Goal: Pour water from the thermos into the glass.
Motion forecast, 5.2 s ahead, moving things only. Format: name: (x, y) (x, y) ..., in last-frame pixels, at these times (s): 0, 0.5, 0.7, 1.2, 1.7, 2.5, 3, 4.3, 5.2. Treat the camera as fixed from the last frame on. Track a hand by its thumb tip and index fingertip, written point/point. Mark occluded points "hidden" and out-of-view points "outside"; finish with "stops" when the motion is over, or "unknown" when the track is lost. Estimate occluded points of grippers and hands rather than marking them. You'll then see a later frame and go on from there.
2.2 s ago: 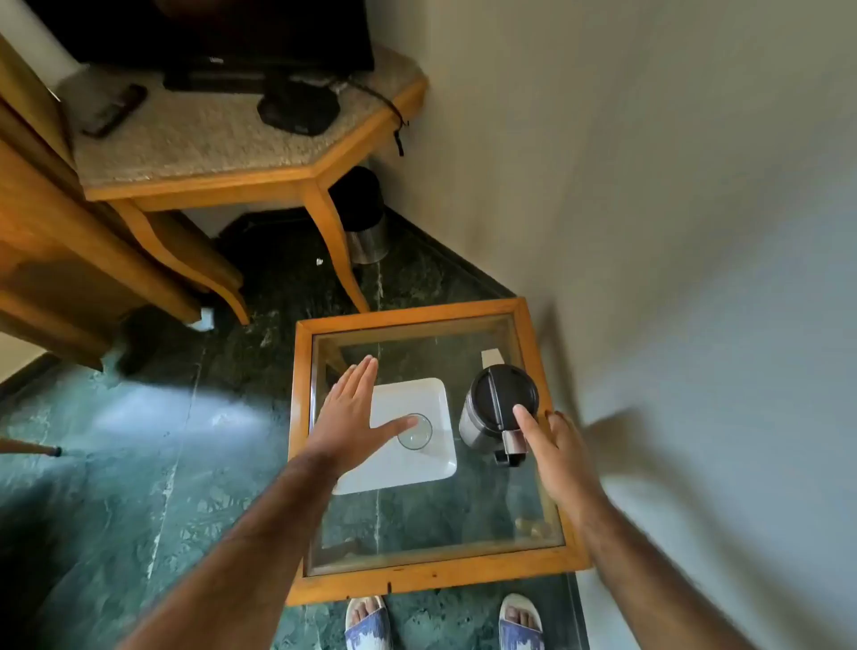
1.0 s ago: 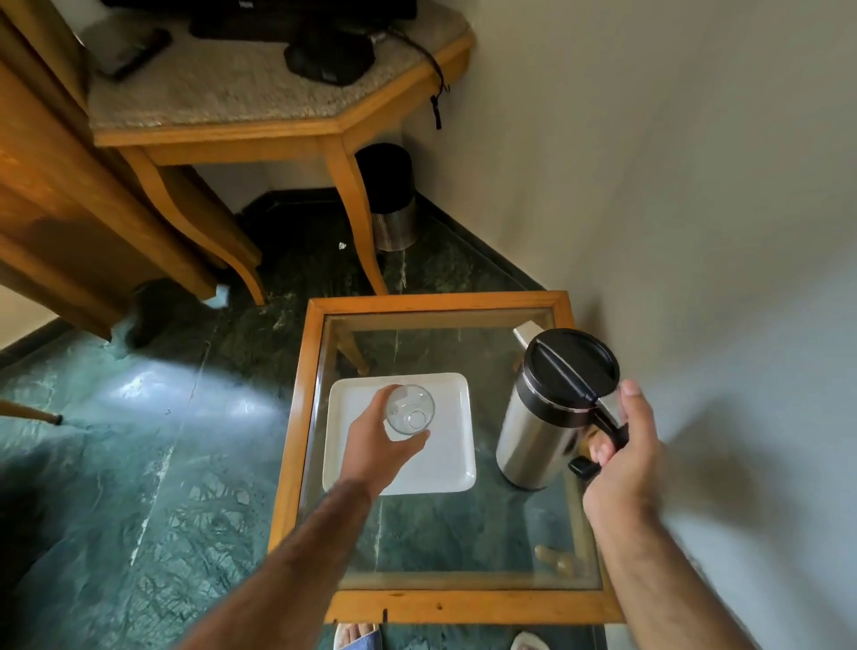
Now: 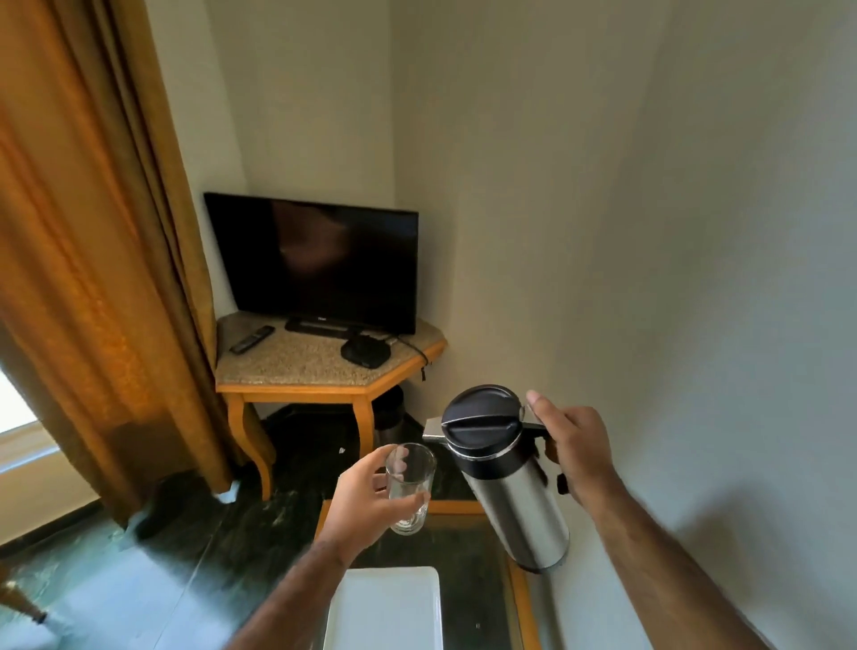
clear drinking glass: (410, 487) (410, 463) (407, 462) (403, 454) (403, 452) (404, 443) (408, 438) stops
steel thermos with black lid: (506, 476) (516, 434) (517, 415) (509, 393) (501, 370) (501, 364) (504, 360) (500, 340) (505, 338)
left hand: (429, 496)/(402, 446) (432, 474)/(412, 425) (432, 475)/(413, 424) (431, 463)/(411, 409) (432, 462)/(411, 407) (431, 453)/(414, 403) (435, 449)/(417, 399) (439, 440)/(420, 392) (437, 442)/(420, 394)
right hand: (532, 395)/(565, 442) (506, 335)/(560, 377) (501, 319)/(551, 364) (471, 313)/(536, 344) (446, 303)/(516, 323) (452, 296)/(519, 315) (457, 296)/(520, 312) (453, 281)/(515, 293) (454, 277)/(514, 292)

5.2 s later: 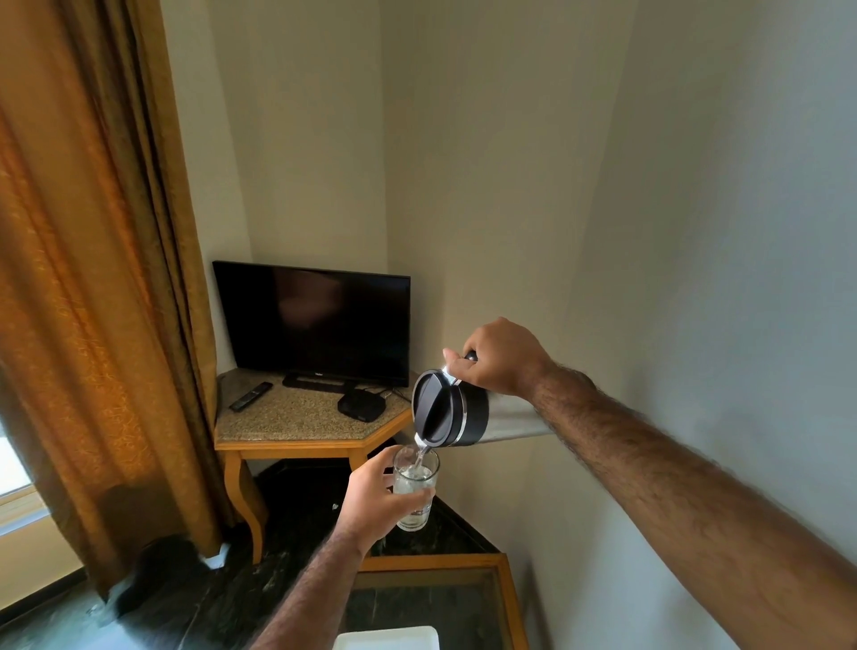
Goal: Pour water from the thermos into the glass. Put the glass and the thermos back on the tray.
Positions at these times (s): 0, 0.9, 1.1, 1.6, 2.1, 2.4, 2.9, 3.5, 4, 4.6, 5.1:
clear drinking glass: (415, 488) (412, 492) (413, 494) (412, 495) (412, 499) (410, 499) (409, 501) (406, 538) (410, 600) outside outside
steel thermos with black lid: (490, 405) (485, 412) (484, 412) (485, 410) (485, 417) (486, 438) (485, 478) (485, 518) (480, 569) (481, 626) (474, 622)
left hand: (437, 496)/(421, 453) (434, 501)/(417, 457) (434, 502)/(414, 457) (436, 503)/(416, 456) (436, 507)/(417, 462) (432, 507)/(413, 463) (428, 514)/(411, 473) (425, 561)/(402, 519) (431, 617)/(409, 583) outside/(406, 642) outside
right hand: (448, 356)/(496, 369) (442, 360)/(491, 371) (441, 359)/(490, 370) (439, 357)/(489, 368) (445, 362)/(495, 373) (455, 371)/(501, 392) (493, 379)/(519, 426) (530, 483)/(518, 496) (514, 553)/(505, 553) (514, 620)/(507, 619) (504, 617)/(503, 622)

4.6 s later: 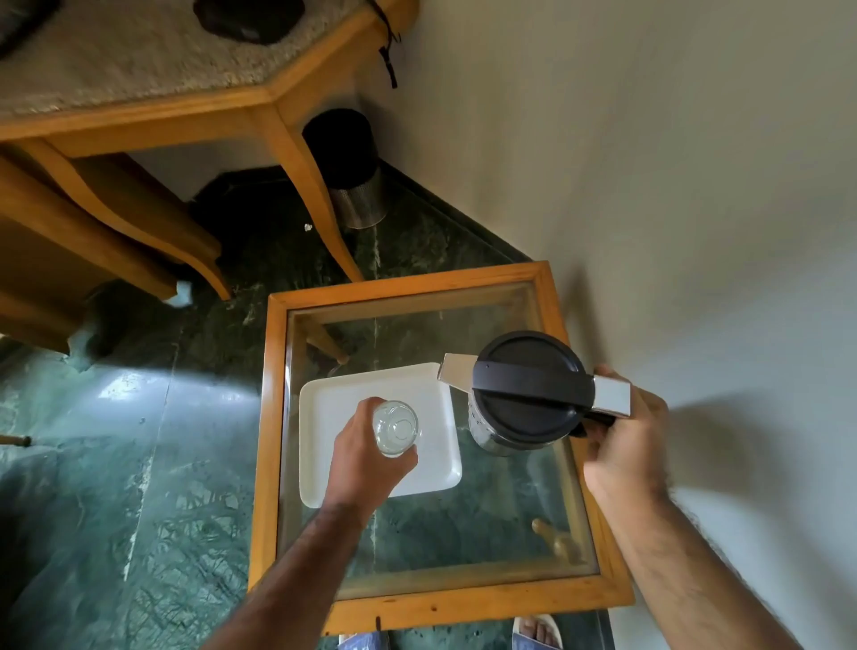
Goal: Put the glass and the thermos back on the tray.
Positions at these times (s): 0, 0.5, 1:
steel thermos with black lid: (522, 395) (505, 380) (504, 392)
right hand: (593, 381)/(581, 385) (565, 369)/(565, 381) (567, 380)/(557, 378)

